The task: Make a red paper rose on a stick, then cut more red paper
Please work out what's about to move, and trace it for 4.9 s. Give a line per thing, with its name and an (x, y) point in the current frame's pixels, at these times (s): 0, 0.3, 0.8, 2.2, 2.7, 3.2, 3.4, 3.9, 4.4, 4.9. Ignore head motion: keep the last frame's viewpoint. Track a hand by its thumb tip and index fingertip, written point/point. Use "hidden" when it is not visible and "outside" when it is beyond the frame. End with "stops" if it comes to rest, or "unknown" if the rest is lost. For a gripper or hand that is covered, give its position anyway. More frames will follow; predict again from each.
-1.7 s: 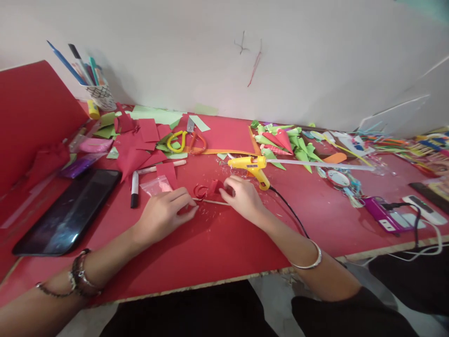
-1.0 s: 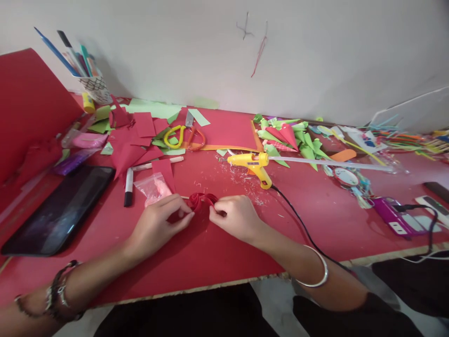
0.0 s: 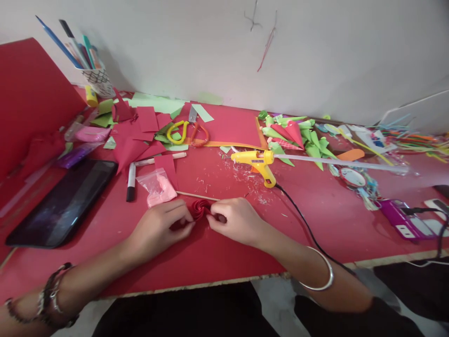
left hand: (190, 221)/(187, 228) (190, 221)/(185, 228) (189, 211)/(193, 210) (193, 216)/(191, 219) (192, 215)/(189, 219) (189, 214)/(187, 219) (190, 213)/(187, 218) (191, 214)/(187, 218) (193, 220)/(189, 220) (184, 216)/(188, 220)
right hand: (211, 216)/(220, 223) (211, 218)/(223, 228) (217, 206)/(214, 207) (212, 209)/(213, 214) (212, 209)/(213, 216) (211, 210)/(211, 214) (211, 212)/(211, 217) (210, 213)/(209, 216) (209, 214)/(214, 218) (209, 214)/(211, 219)

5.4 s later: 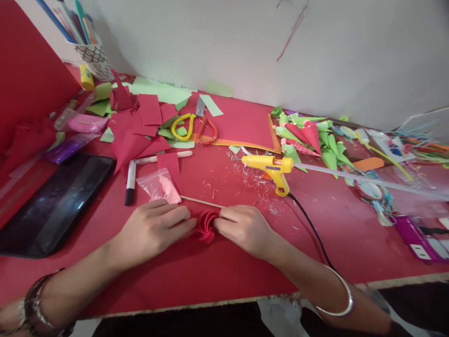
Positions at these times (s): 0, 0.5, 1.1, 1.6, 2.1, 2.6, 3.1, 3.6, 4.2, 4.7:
left hand: (190, 224)/(192, 224) (191, 241)/(190, 212) (195, 249)/(193, 216) (196, 239)/(197, 223) (189, 215)/(193, 206) (193, 221)/(197, 223) (192, 220)/(192, 227) (186, 217)/(193, 224) (182, 218)/(193, 224) (182, 229)/(195, 228)
right hand: (216, 224)/(221, 231) (210, 240)/(221, 234) (209, 257)/(215, 221) (216, 259)/(206, 213) (227, 219)/(222, 211) (217, 222)/(216, 221) (217, 222)/(218, 227) (218, 223)/(220, 230) (219, 222)/(220, 227) (220, 223)/(212, 223)

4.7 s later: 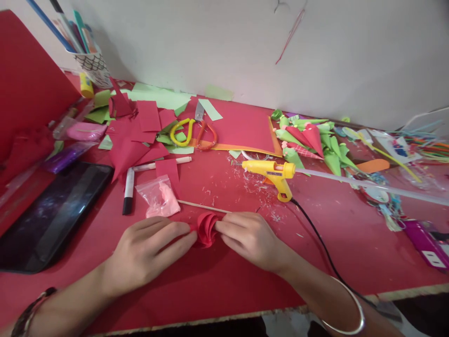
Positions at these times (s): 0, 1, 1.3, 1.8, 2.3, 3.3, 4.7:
red paper rose: (206, 229) (204, 232) (203, 231) (206, 245) (207, 249) (213, 224) (212, 219)
left hand: (180, 241)/(194, 239) (180, 239)/(193, 240) (183, 234)/(190, 236) (196, 248)/(192, 249) (193, 247)/(189, 253) (202, 236)/(197, 186) (208, 223)/(221, 202)
right hand: (221, 233)/(212, 232) (219, 233)/(210, 237) (220, 234)/(208, 236) (216, 243)/(206, 240) (218, 242)/(206, 246) (225, 223)/(226, 228) (225, 240)/(213, 203)

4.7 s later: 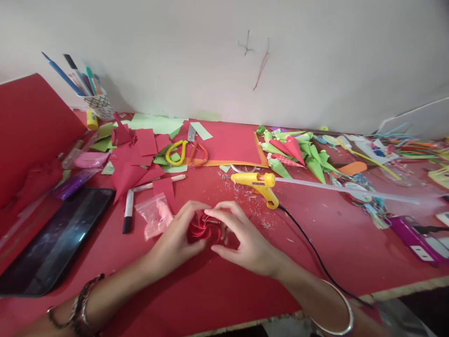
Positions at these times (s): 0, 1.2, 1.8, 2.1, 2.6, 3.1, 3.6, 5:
red paper rose: (204, 229) (205, 236) (219, 212) (218, 212) stops
yellow hot glue gun: (258, 183) (258, 183) (258, 183) (258, 183) (258, 183) (258, 183) (258, 183) (283, 163)
red paper cone: (126, 179) (126, 179) (126, 179) (126, 179) (122, 176) (118, 174) (125, 176) (163, 184)
left hand: (202, 234)/(212, 214) (212, 258)/(212, 209) (174, 195)/(171, 171) (156, 195)/(153, 179) (141, 173)/(127, 151) (144, 178)/(135, 166) (141, 179)/(135, 174) (178, 202)/(173, 188)
right hand: (217, 249)/(204, 215) (210, 253)/(204, 222) (222, 221)/(223, 209) (226, 216)/(223, 207) (227, 218)/(221, 212) (229, 219)/(222, 219) (240, 218)/(233, 219) (270, 186)/(278, 183)

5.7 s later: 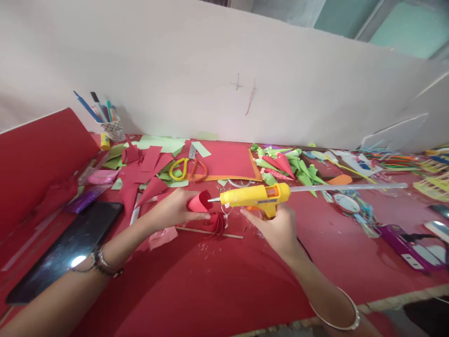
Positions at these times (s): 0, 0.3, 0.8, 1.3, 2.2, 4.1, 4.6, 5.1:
yellow hot glue gun: (257, 197) (254, 197) (253, 199) (251, 199) (247, 201) (244, 201) (246, 201) (250, 200)
left hand: (210, 216)/(199, 210) (212, 223)/(201, 218) (210, 222)/(205, 216) (209, 215)/(198, 212) (197, 199)/(192, 201) unknown
right hand: (244, 209)/(259, 217) (247, 206)/(258, 213) (255, 208)/(258, 215) (256, 210)/(254, 208) (256, 215)/(253, 213) (246, 216)/(251, 218) (251, 214)/(254, 219) (255, 212)/(256, 214)

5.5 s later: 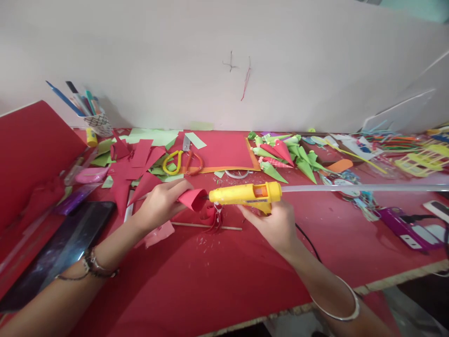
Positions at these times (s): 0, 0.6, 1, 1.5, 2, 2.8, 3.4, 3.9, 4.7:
yellow hot glue gun: (249, 195) (253, 196) (251, 195) (248, 194) (249, 196) (243, 195) (242, 194) (255, 178) (262, 187)
red paper cone: (194, 199) (201, 205) (200, 202) (196, 199) (197, 204) (191, 197) (189, 195) (181, 187) (172, 196)
left hand: (192, 197)/(191, 196) (196, 205)/(193, 202) (199, 209)/(190, 205) (196, 208)/(195, 202) (198, 218)/(195, 211) (186, 200)/(185, 199) (184, 194)/(178, 191) (175, 192)/(171, 183) (175, 208)/(173, 206)
right hand: (242, 204)/(252, 204) (246, 202)/(259, 206) (254, 201)/(258, 205) (259, 202)/(258, 202) (255, 203)/(256, 205) (258, 204)/(255, 201) (254, 205)/(253, 207) (255, 192)/(261, 181) (271, 202)/(270, 191)

